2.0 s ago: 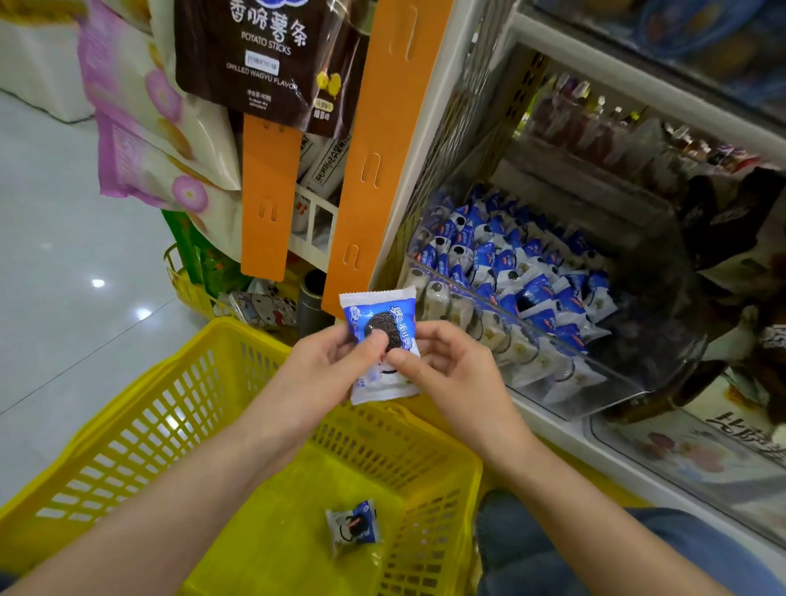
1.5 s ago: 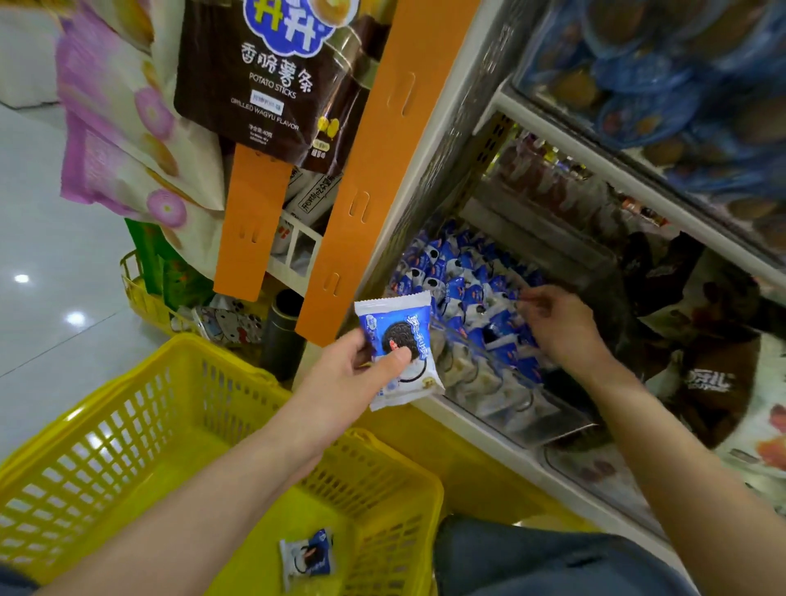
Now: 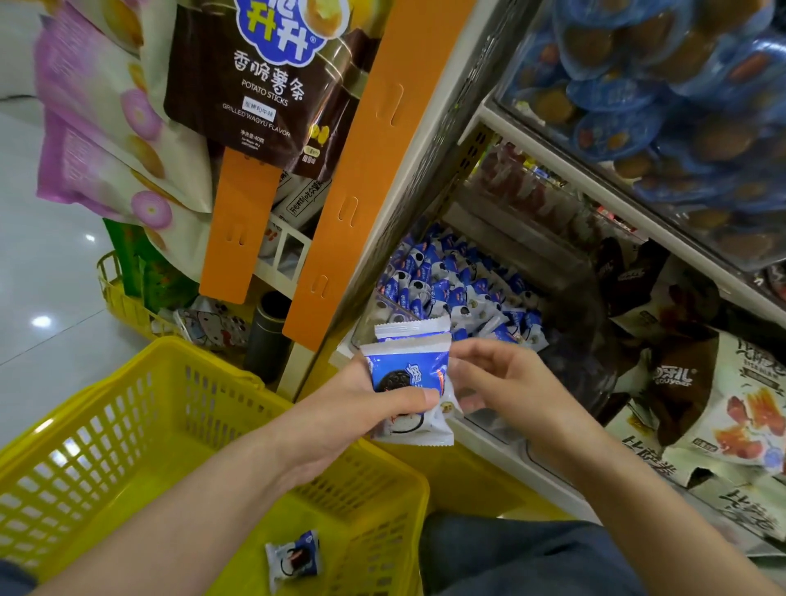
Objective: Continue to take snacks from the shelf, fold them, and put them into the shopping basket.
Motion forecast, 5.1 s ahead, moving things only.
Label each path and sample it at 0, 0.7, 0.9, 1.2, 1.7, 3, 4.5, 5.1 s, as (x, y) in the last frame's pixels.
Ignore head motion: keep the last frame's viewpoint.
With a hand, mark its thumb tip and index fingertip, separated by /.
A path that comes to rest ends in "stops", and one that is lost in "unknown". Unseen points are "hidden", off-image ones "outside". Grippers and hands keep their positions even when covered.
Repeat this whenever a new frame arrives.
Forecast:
blue and white cookie packet: (419, 334) (524, 281) (501, 296) (482, 321) (468, 323) hidden hidden hidden
blue and white cookie packet: (409, 388) (394, 362) (397, 364) (399, 367) (399, 372) (345, 428) (327, 449) (321, 385)
left hand: (442, 399)/(440, 355) (421, 366)/(421, 335) (424, 370)/(423, 338) (426, 372)/(422, 337) (423, 370)/(422, 341) (368, 372)/(379, 391) (332, 393)/(339, 412) (310, 364)/(344, 394)
right hand: (441, 359)/(429, 355) (522, 281)/(522, 273) (498, 298)/(505, 293) (488, 324)/(506, 301) (468, 308)/(477, 319) (363, 389)/(368, 391) (338, 405)/(342, 411) (343, 405)/(343, 404)

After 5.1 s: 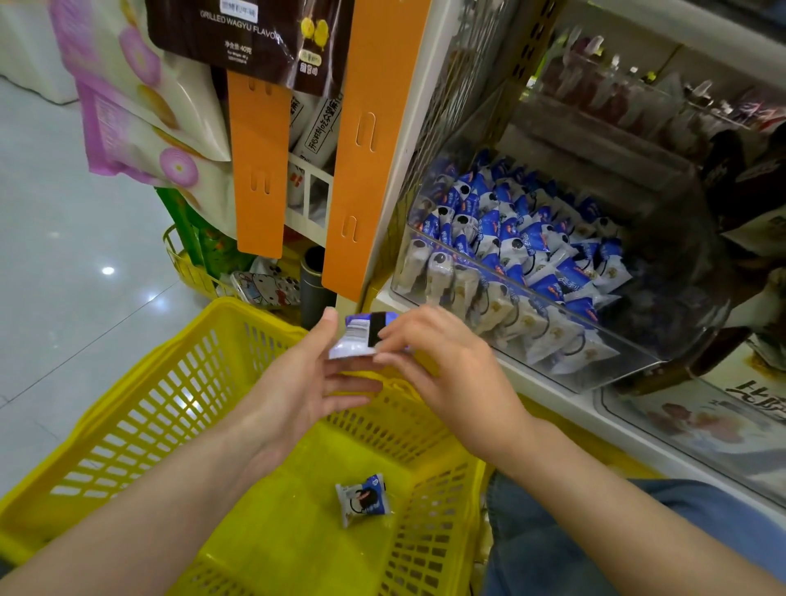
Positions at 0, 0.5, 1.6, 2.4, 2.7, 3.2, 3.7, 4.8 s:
blue and white cookie packet: (366, 335) (377, 345) (372, 343) (375, 349) (373, 360) (376, 348) (368, 328) (452, 277)
left hand: (343, 311)/(383, 341) (370, 340)/(381, 325) (366, 333)/(359, 330) (377, 335)/(366, 283) (358, 349)/(358, 297) (360, 352)/(372, 341) (348, 297)/(387, 319) (455, 278)/(463, 253)
right hand: (377, 351)/(379, 351) (387, 330)/(382, 331) (365, 352)/(379, 338) (370, 346)/(383, 324) (361, 365)/(362, 327) (369, 349)/(371, 312) (385, 322)/(384, 282) (573, 254)/(576, 236)

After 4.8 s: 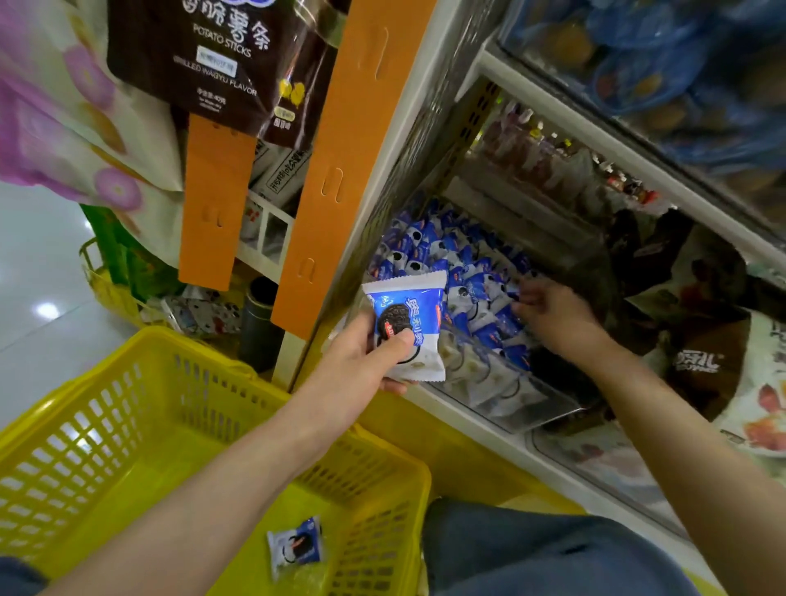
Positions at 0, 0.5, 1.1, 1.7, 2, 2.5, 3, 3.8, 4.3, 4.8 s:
blue and white cookie packet: (408, 327) (414, 334) (395, 319) (451, 314) (546, 264) (509, 318) (495, 305) hidden hidden hidden
blue and white cookie packet: (506, 315) (505, 321) (444, 334) (419, 378) (399, 351) (402, 352) (405, 357) (406, 364) (406, 368) (409, 372)
left hand: (411, 329)/(419, 305) (418, 333)/(421, 312) (442, 341)/(451, 328) (459, 369)/(455, 332) (429, 338)/(434, 315) (432, 332)/(431, 314) (436, 334)/(432, 316) (437, 347)/(434, 325) (438, 349)/(433, 325) (429, 357)/(429, 336)
right hand: (511, 304)/(513, 287) (498, 324)/(508, 326) (461, 306)/(462, 310) (451, 338)/(442, 318) (548, 253)/(552, 255) (506, 317)/(516, 318) (481, 286)/(499, 314) (504, 316)/(506, 340) (494, 341)/(501, 351) (500, 283)/(494, 279)

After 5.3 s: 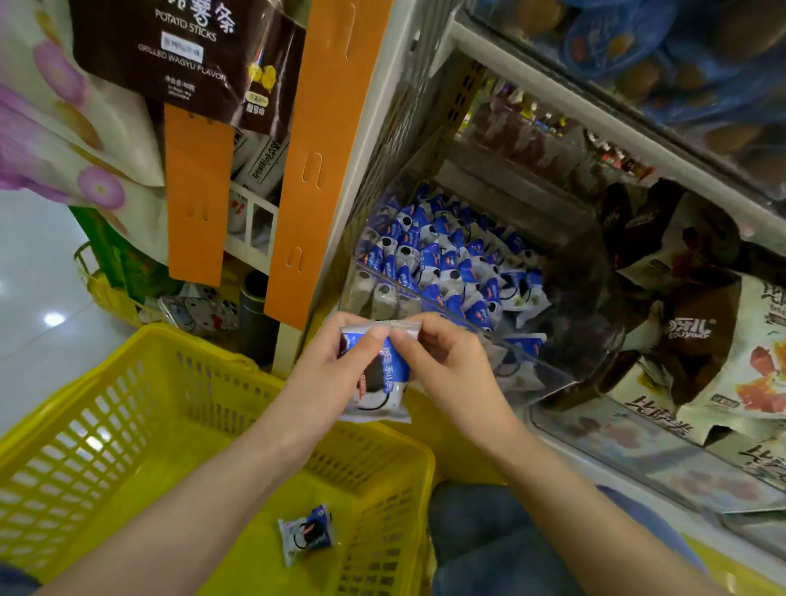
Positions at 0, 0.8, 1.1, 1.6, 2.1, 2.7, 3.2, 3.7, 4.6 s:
blue and white cookie packet: (376, 372) (342, 380) (340, 402) (335, 429) (345, 375) (331, 370) (345, 388) (326, 357) (343, 397)
left hand: (384, 323)/(387, 329) (328, 370)/(326, 357) (314, 373)/(314, 361) (326, 378)/(327, 389) (293, 350)/(325, 397) (312, 371)/(326, 355) (320, 376)/(328, 350) (300, 355)/(302, 318) (327, 407)/(323, 402)
right hand: (392, 328)/(382, 334) (354, 375)/(361, 359) (334, 380)/(334, 372) (327, 380)/(329, 388) (351, 354)/(350, 353) (350, 356)/(353, 342) (349, 353)/(349, 352) (330, 380)/(324, 342) (329, 375)/(321, 382)

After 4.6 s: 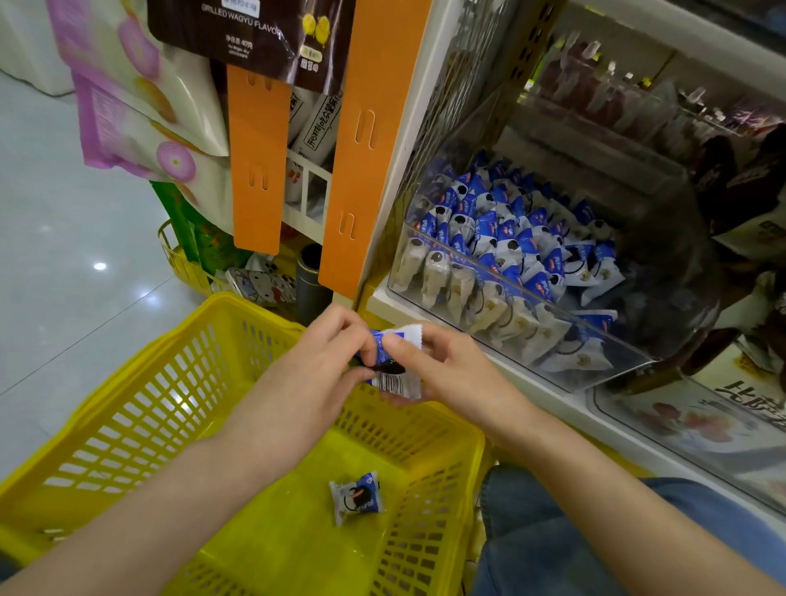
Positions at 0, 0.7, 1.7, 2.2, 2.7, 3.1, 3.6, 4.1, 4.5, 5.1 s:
blue and white cookie packet: (393, 361) (376, 351) (361, 349) (385, 320) (507, 255) (613, 220) (576, 280) hidden hidden hidden
blue and white cookie packet: hidden hidden hidden hidden hidden hidden hidden hidden (471, 174) (449, 252)
left hand: (377, 371)/(373, 364) (379, 372)/(387, 324) (330, 324)/(356, 320) (385, 321)/(394, 298) (461, 239)/(485, 226) (496, 259)/(501, 253) (485, 258)/(487, 266) (471, 252)/(470, 266) (472, 249)/(470, 268) (403, 248)/(440, 271)
right hand: (379, 338)/(371, 345) (383, 332)/(383, 335) (351, 356)/(360, 312) (373, 343)/(404, 275) (501, 277)/(512, 253) (612, 219)/(627, 206) (560, 277)/(570, 275) (472, 174)/(475, 167) (473, 158)/(470, 169) (477, 227)/(465, 226)

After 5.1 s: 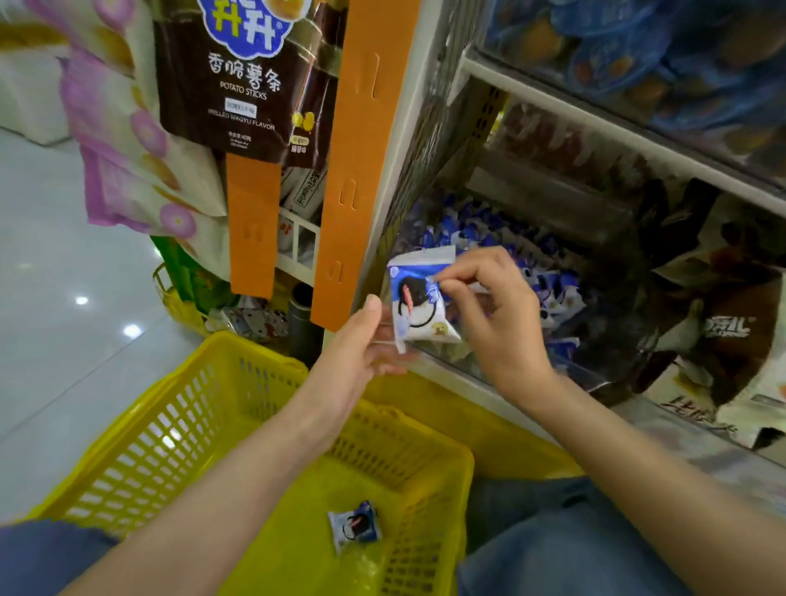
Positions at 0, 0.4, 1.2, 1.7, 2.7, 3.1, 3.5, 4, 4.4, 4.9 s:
blue and white cookie packet: (424, 299) (353, 389) (336, 444) (335, 398) (337, 435) (346, 445) (350, 380) (334, 377) (345, 396) (348, 400)
left hand: (383, 298)/(418, 314) (367, 390)/(365, 354) (332, 389)/(356, 408) (315, 396)/(311, 395) (328, 386)/(332, 392) (335, 393)/(340, 404) (305, 365)/(334, 399) (325, 384)/(329, 361) (345, 401)/(347, 374) (348, 409)/(352, 378)
right hand: (446, 276)/(436, 276) (370, 364)/(365, 378) (335, 402)/(342, 409) (349, 435)/(346, 391) (339, 395)/(337, 393) (337, 402)/(340, 401) (364, 368)/(363, 370) (354, 372)/(357, 350) (356, 383)/(340, 372) (341, 395)/(333, 378)

